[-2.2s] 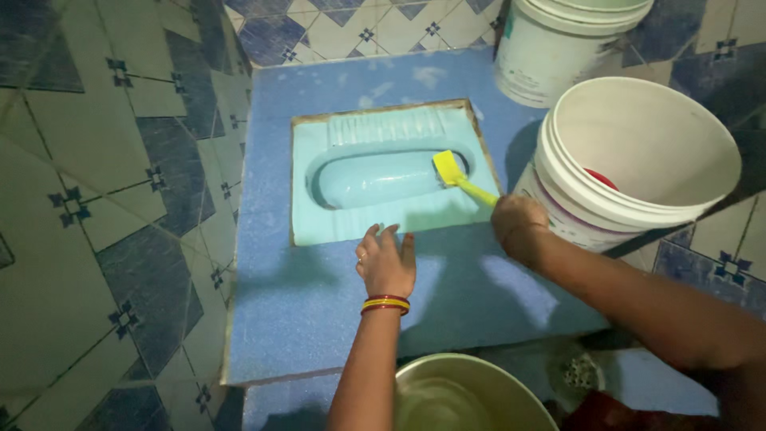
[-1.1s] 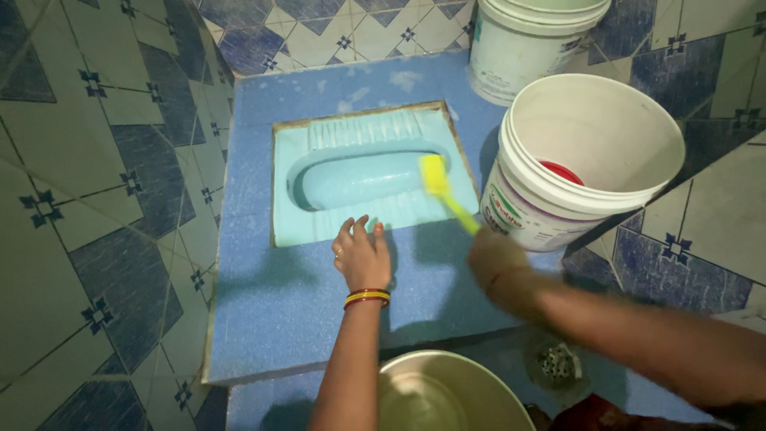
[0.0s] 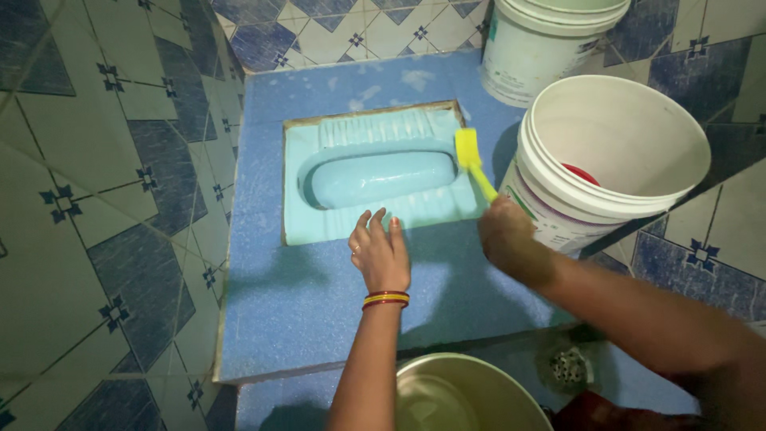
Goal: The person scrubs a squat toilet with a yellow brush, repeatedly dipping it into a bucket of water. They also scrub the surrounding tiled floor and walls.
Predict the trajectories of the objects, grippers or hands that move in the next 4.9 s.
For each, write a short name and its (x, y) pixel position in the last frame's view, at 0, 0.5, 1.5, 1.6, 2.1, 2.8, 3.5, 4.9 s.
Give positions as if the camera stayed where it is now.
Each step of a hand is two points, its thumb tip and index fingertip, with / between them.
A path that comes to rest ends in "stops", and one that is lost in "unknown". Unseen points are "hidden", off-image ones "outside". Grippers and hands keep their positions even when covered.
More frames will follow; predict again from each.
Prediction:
yellow toilet brush: (481, 180) (431, 204) (403, 146) (436, 145) (365, 152) (434, 165) (404, 164) (402, 156)
left hand: (396, 222)/(382, 212) (390, 222)/(378, 211) (361, 218)/(354, 203) (361, 218)/(354, 201) (356, 218)/(352, 203) (373, 217)/(367, 207) (385, 218)/(375, 209) (383, 217)/(375, 208)
right hand: (496, 222)/(503, 212) (457, 255)/(457, 250) (428, 180)/(429, 183) (441, 179)/(444, 182) (399, 185)/(404, 186) (434, 210)/(439, 210) (402, 210)/(419, 194) (401, 190)/(409, 186)

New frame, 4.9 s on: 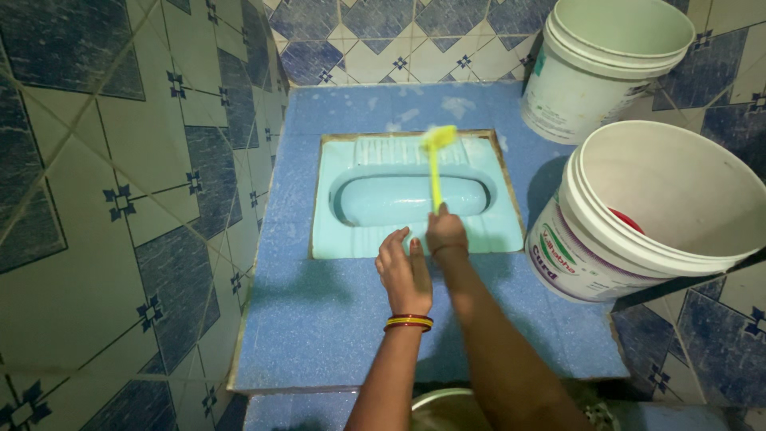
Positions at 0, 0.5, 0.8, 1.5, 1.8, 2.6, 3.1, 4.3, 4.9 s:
yellow toilet brush: (434, 180) (457, 181) (378, 190) (484, 172) (490, 159) (381, 176) (468, 182) (435, 184) (353, 181)
left hand: (416, 240)/(406, 230) (416, 239)/(406, 229) (415, 239)/(406, 229) (416, 242)/(408, 232) (416, 241)/(408, 232) (397, 239)/(393, 225) (403, 236)/(399, 224) (407, 238)/(404, 228) (387, 238)/(390, 229)
right hand: (430, 213)/(438, 210) (456, 215)/(462, 210) (399, 228)/(404, 220) (512, 199)/(511, 192) (510, 188)/(510, 182) (390, 216)/(393, 210) (462, 220)/(472, 210) (448, 234)/(453, 209) (380, 227)/(381, 206)

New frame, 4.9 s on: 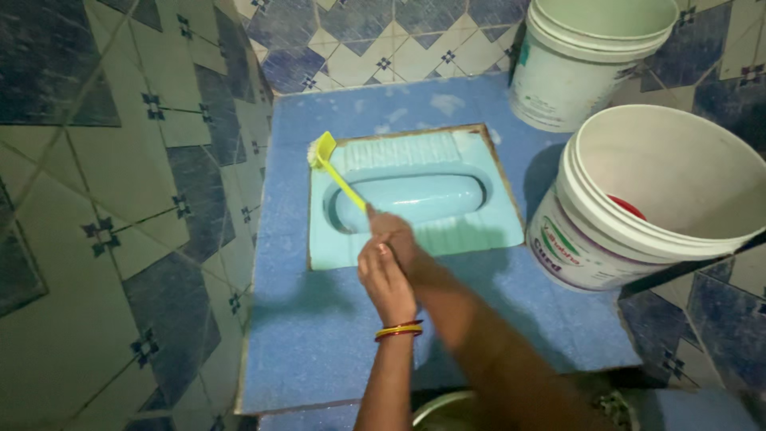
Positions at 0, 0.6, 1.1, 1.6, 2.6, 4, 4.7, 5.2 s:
yellow toilet brush: (346, 187) (349, 174) (455, 188) (445, 186) (384, 195) (487, 180) (431, 182) (356, 191)
left hand: (383, 246)/(386, 235) (392, 245)/(395, 235) (398, 244)/(404, 240) (403, 244)/(406, 236) (404, 246)/(408, 237) (405, 245)/(411, 240) (403, 245)/(407, 240) (392, 242)/(390, 231)
right hand: (377, 231)/(377, 209) (387, 199)/(379, 187) (452, 225)/(461, 218) (455, 231)/(460, 213) (415, 243)/(413, 216) (510, 211)/(507, 205) (449, 220)/(451, 206) (377, 231)/(386, 221)

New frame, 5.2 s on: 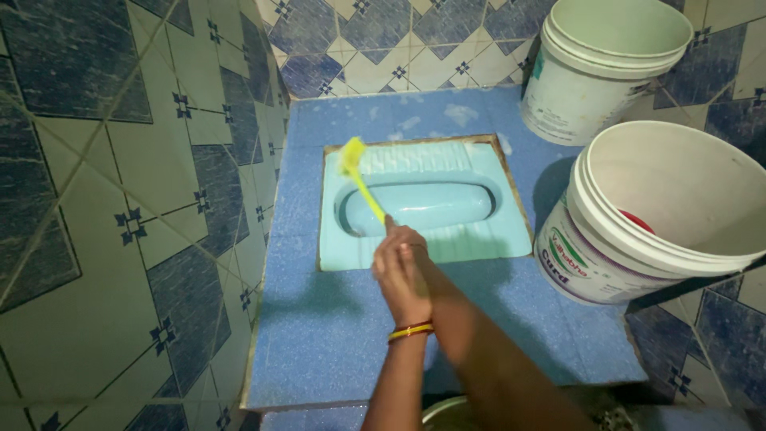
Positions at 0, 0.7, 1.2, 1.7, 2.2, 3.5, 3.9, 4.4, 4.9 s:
yellow toilet brush: (369, 196) (385, 214) (354, 189) (358, 193) (437, 177) (445, 201) (433, 204) (475, 195) (483, 187)
left hand: (405, 245)/(404, 234) (402, 245)/(391, 233) (395, 246)/(384, 231) (394, 242)/(385, 230) (396, 245)/(390, 233) (408, 248)/(400, 234) (409, 248)/(402, 235) (409, 249)/(405, 236) (415, 249)/(412, 238)
right hand: (387, 236)/(396, 227) (411, 223)/(405, 214) (384, 218)/(383, 211) (393, 214)/(391, 209) (450, 210)/(453, 214) (458, 245)/(461, 233) (453, 250)/(454, 236) (481, 234)/(486, 231) (495, 223)/(498, 220)

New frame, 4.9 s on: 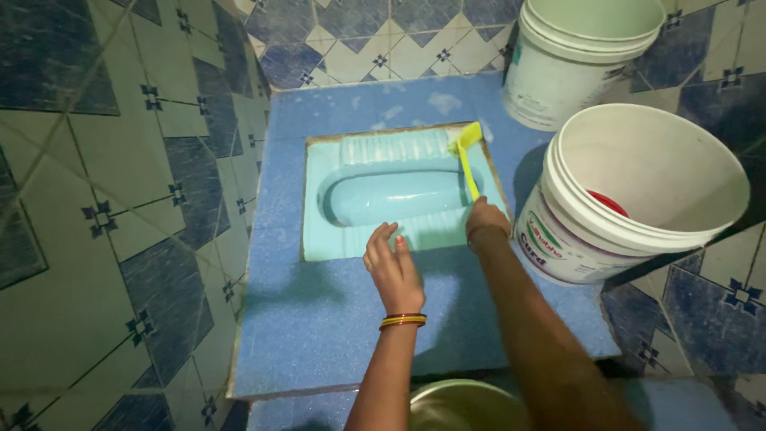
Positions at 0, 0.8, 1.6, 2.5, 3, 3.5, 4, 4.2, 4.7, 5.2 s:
yellow toilet brush: (469, 174) (454, 245) (435, 259) (453, 239) (442, 252) (386, 257) (348, 257) (347, 232) (376, 248) (399, 252)
left hand: (399, 237)/(396, 226) (405, 232)/(398, 226) (381, 238)/(366, 229) (379, 242)/(366, 234) (359, 241)/(350, 236) (267, 267)/(272, 254) (281, 267)/(288, 255) stops
right hand: (481, 209)/(485, 206) (499, 279)/(495, 272) (492, 290)/(491, 283) (510, 280)/(503, 270) (488, 290)/(486, 286) (461, 278)/(443, 269) (408, 269)/(403, 268) (389, 254)/(387, 251) (445, 274)/(421, 254) (492, 258)/(458, 244)

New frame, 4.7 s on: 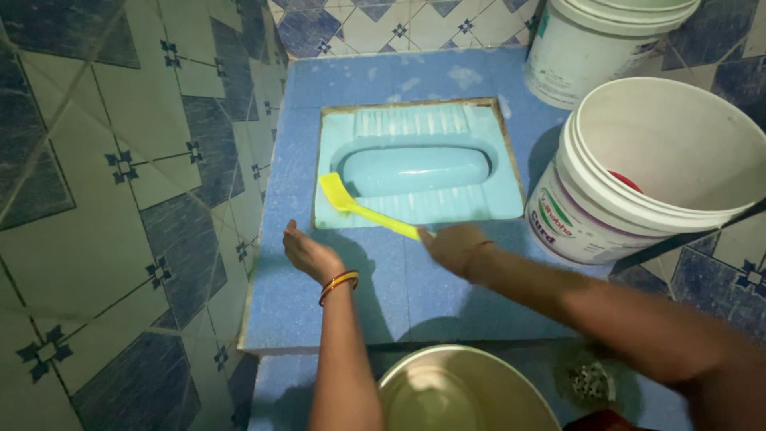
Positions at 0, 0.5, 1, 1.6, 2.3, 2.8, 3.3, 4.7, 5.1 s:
yellow toilet brush: (378, 218) (401, 223) (400, 223) (394, 207) (404, 214) (455, 202) (441, 211) (390, 220) (424, 213)
left hand: (290, 231)/(294, 222) (289, 232)/(290, 223) (291, 234)/(291, 225) (291, 231)/(293, 222) (291, 232)/(292, 223) (301, 226)/(301, 218) (308, 224)/(309, 216) (347, 229)/(369, 209) (373, 221)/(402, 209)
right hand: (445, 247)/(423, 226) (493, 234)/(460, 219) (491, 234)/(458, 219) (463, 223)/(457, 201) (481, 209)/(462, 207) (514, 197)/(509, 193) (514, 213)/(508, 214) (557, 139)/(581, 161) (547, 144)/(576, 157)

